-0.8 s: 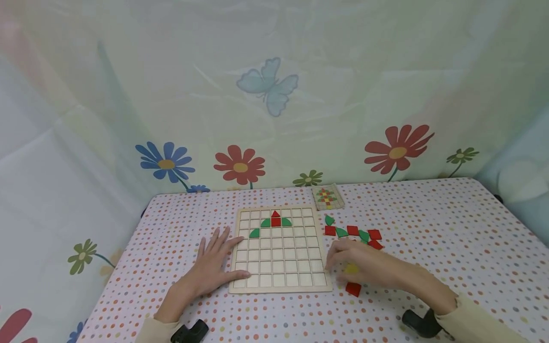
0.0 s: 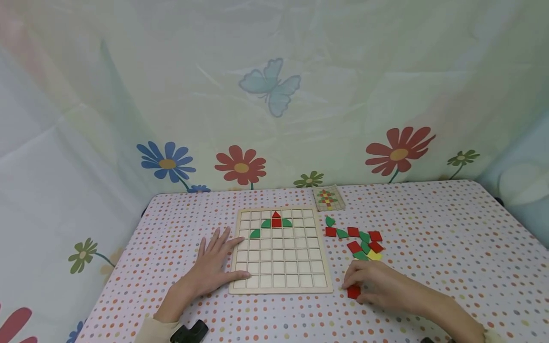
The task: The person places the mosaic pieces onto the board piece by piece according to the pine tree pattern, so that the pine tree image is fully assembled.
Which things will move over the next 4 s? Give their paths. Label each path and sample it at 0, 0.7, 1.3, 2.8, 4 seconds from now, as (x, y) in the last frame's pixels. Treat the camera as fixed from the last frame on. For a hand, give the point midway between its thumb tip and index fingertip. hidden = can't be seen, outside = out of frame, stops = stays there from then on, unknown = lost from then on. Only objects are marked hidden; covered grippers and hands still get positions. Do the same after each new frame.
red square tile: (353, 292) (354, 290) (349, 281) (266, 232) (266, 232)
right hand: (360, 298) (362, 299) (356, 280) (275, 230) (275, 228)

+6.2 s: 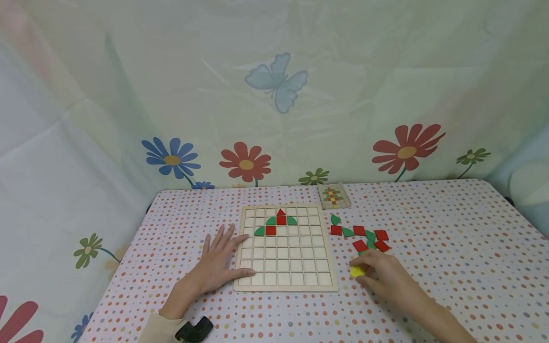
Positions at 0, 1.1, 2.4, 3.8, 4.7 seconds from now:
yellow square tile: (357, 272) (358, 273) (285, 229) (282, 231) (281, 230)
right hand: (364, 275) (367, 276) (295, 226) (291, 229) (290, 229)

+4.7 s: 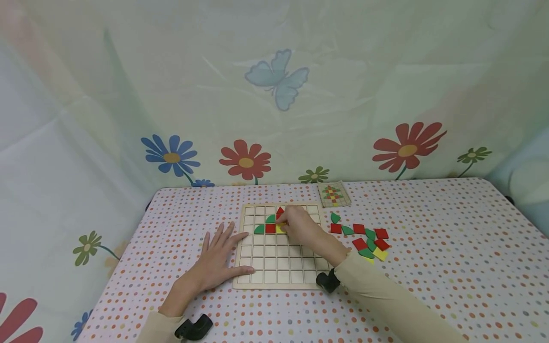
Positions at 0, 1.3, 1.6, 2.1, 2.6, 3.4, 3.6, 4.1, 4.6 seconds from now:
red square tile: (382, 244) (381, 242) (383, 242) (383, 242) (385, 242) (330, 223) (311, 224) (295, 225) (293, 227)
right hand: (290, 227) (385, 244) (392, 246) (396, 242) (394, 242) (340, 223) (321, 224) (305, 225) (303, 227)

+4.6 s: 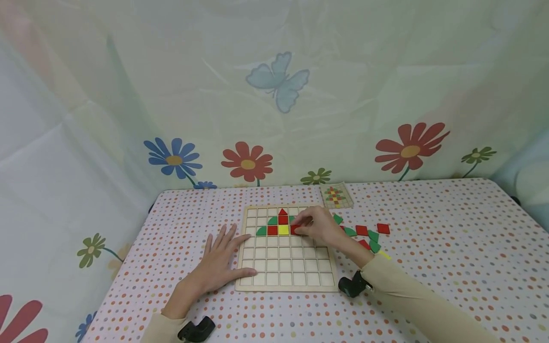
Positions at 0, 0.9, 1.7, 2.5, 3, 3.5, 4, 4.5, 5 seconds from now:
right hand: (305, 229) (305, 227) (304, 228) (328, 241) (377, 258) stops

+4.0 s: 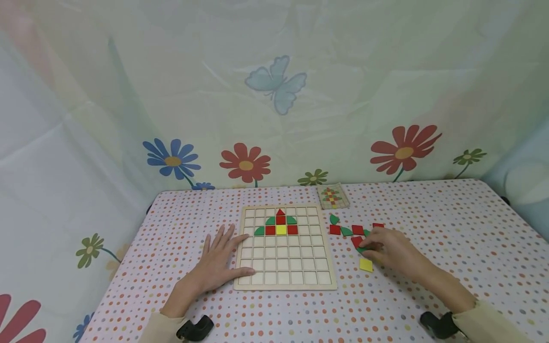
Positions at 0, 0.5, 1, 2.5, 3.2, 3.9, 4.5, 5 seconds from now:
green quarter-circle tile: (363, 250) (362, 249) (363, 248) (316, 225) (303, 228) stops
right hand: (372, 254) (372, 253) (371, 252) (325, 228) (313, 226) (313, 228) stops

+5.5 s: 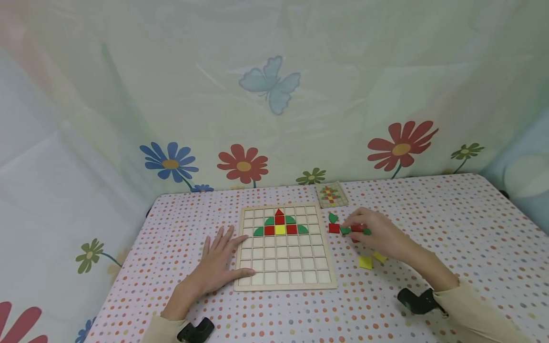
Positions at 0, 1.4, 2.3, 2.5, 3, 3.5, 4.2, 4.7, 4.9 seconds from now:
green quarter-circle tile: hidden (371, 239) (363, 233) (335, 230) (277, 230) (269, 241) stops
right hand: (356, 235) (380, 242) (370, 238) (343, 235) (287, 232) (282, 238) stops

